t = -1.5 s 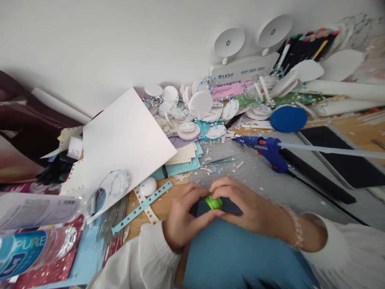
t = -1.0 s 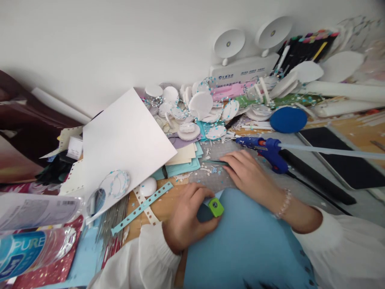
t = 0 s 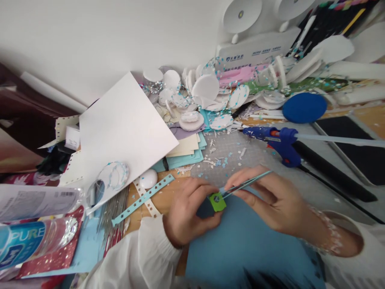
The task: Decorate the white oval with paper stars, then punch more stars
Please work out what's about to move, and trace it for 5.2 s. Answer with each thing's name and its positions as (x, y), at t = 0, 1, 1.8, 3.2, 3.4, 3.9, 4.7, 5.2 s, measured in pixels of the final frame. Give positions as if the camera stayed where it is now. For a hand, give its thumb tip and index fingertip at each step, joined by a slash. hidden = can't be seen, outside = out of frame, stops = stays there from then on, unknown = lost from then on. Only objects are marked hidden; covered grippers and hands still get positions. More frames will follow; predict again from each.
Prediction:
teal tweezers: (245, 184) (254, 170) (250, 163) (246, 176) (246, 179) (244, 178) (261, 168) (253, 168)
left hand: (220, 208)/(222, 193) (221, 208)/(221, 195) (222, 210)/(222, 196) (207, 187)/(208, 182) (208, 187)/(206, 184) (207, 186)/(210, 188) (197, 176)/(201, 175) (194, 175)/(200, 177)
right hand: (236, 192)/(233, 188) (245, 172)/(248, 172) (242, 168)/(239, 165) (235, 180)/(237, 181) (235, 183)/(237, 185) (234, 184)/(236, 181) (245, 171)/(248, 168) (237, 173)/(237, 165)

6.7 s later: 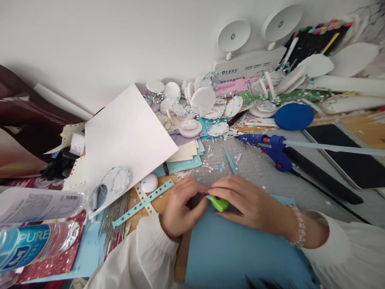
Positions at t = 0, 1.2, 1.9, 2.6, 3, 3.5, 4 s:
green craft punch: (219, 203) (225, 197) (220, 212) (223, 200) (224, 196) (225, 199) (220, 206)
large blue paper sheet with star holes: (247, 245) (246, 246) (243, 257) (242, 249) (242, 247) (242, 247) (239, 253)
left hand: (207, 197)/(212, 198) (213, 201)/(216, 205) (230, 234)/(212, 215) (211, 204)/(211, 211) (209, 202)/(206, 212) (222, 216)/(213, 203) (232, 228)/(216, 206)
right hand: (218, 213)/(209, 195) (220, 211)/(218, 196) (223, 217)/(218, 216) (218, 213)/(218, 199) (220, 209)/(219, 196) (220, 209)/(221, 201) (221, 209)/(217, 207)

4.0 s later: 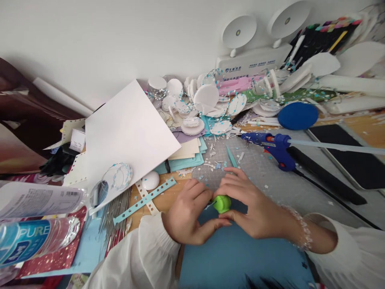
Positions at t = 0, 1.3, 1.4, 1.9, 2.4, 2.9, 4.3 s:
green craft punch: (223, 204) (225, 199) (224, 199) (224, 199) (226, 187) (232, 172) (229, 193)
large blue paper sheet with star holes: (242, 250) (242, 245) (241, 245) (242, 246) (242, 238) (240, 235) (239, 240)
left hand: (235, 226)/(218, 204) (233, 224)/(221, 192) (234, 226)/(221, 196) (233, 222)/(220, 197) (209, 191)/(219, 191) (210, 189)/(213, 196) (209, 195)/(217, 195)
right hand: (224, 207)/(220, 205) (221, 206)/(223, 201) (221, 207)/(223, 202) (221, 204)/(221, 200) (222, 197)/(221, 187) (236, 170)/(218, 172) (225, 209)/(221, 192)

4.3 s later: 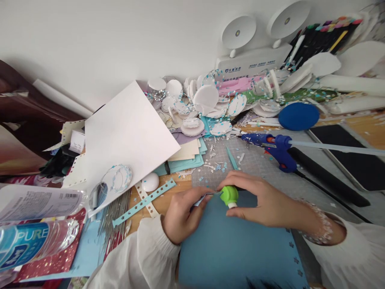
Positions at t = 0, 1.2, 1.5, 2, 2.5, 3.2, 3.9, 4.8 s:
green craft punch: (229, 195) (227, 200) (227, 200) (225, 199) (221, 200) (222, 211) stops
teal tweezers: (232, 158) (232, 158) (232, 158) (232, 158) (232, 158) (236, 158) (254, 194) (257, 194)
large blue paper sheet with star holes: (240, 243) (247, 262) (248, 264) (241, 256) (242, 258) (239, 252) stops
left hand: (209, 197)/(218, 197) (248, 224)/(219, 197) (248, 225)/(220, 197) (213, 204)/(202, 208) (230, 213)/(214, 201) (227, 218)/(219, 205) stops
right hand: (226, 212)/(222, 194) (228, 205)/(229, 204) (228, 203)/(234, 206) (222, 212)/(221, 199) (220, 211)/(221, 199) (241, 165)/(239, 161) (234, 189)/(233, 189) (237, 199)/(235, 196)

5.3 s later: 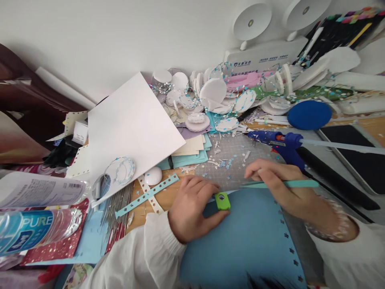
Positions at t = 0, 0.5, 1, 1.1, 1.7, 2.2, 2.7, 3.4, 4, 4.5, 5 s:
green craft punch: (223, 201) (225, 205) (225, 205) (225, 204) (225, 204) (225, 204) (222, 198) (232, 201) (234, 201) (232, 199) (233, 203)
teal tweezers: (280, 185) (269, 202) (267, 196) (268, 192) (256, 180) (266, 177) (244, 155) stops
large blue paper sheet with star holes: (241, 241) (241, 243) (241, 243) (241, 243) (241, 242) (242, 241) (240, 255) (244, 260) (251, 264) (245, 265) (246, 262)
left hand: (230, 212)/(223, 199) (231, 212)/(228, 199) (231, 212)/(227, 199) (231, 212)/(227, 199) (231, 212)/(227, 198) (231, 211)/(227, 198) (233, 211)/(219, 196) (213, 198)/(220, 200) (218, 199)/(228, 201) (245, 233)/(224, 196) (254, 237)/(221, 200)
right hand: (255, 172)/(247, 180) (238, 201)/(243, 201) (237, 186)/(244, 188) (239, 178)/(247, 182) (237, 174)/(230, 172) (251, 166)/(236, 163) (236, 203)/(223, 191) (234, 216)/(225, 194) (233, 213)/(225, 196) (230, 206)/(229, 201) (234, 207)/(238, 209)

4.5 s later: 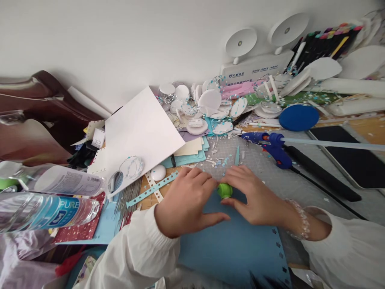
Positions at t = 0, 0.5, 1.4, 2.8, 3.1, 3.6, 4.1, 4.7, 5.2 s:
green craft punch: (225, 190) (225, 194) (224, 187) (225, 191) (222, 188) (228, 168) (237, 163) (264, 187) (271, 198)
large blue paper sheet with star holes: (232, 241) (233, 240) (224, 230) (227, 239) (225, 235) (220, 223) (222, 220) (234, 221) outside
left hand: (232, 216)/(217, 187) (240, 218)/(216, 192) (206, 190)/(197, 193) (233, 204)/(216, 190) (230, 206)/(213, 185) (209, 185)/(208, 190) (205, 185)/(209, 187) (191, 187)/(197, 191) outside
right hand: (223, 197)/(222, 192) (226, 197)/(229, 198) (221, 197)/(220, 186) (224, 194)/(226, 193) (220, 193)/(220, 188) (229, 170)/(219, 166) (236, 168)/(227, 162) (262, 199)/(246, 181) unknown

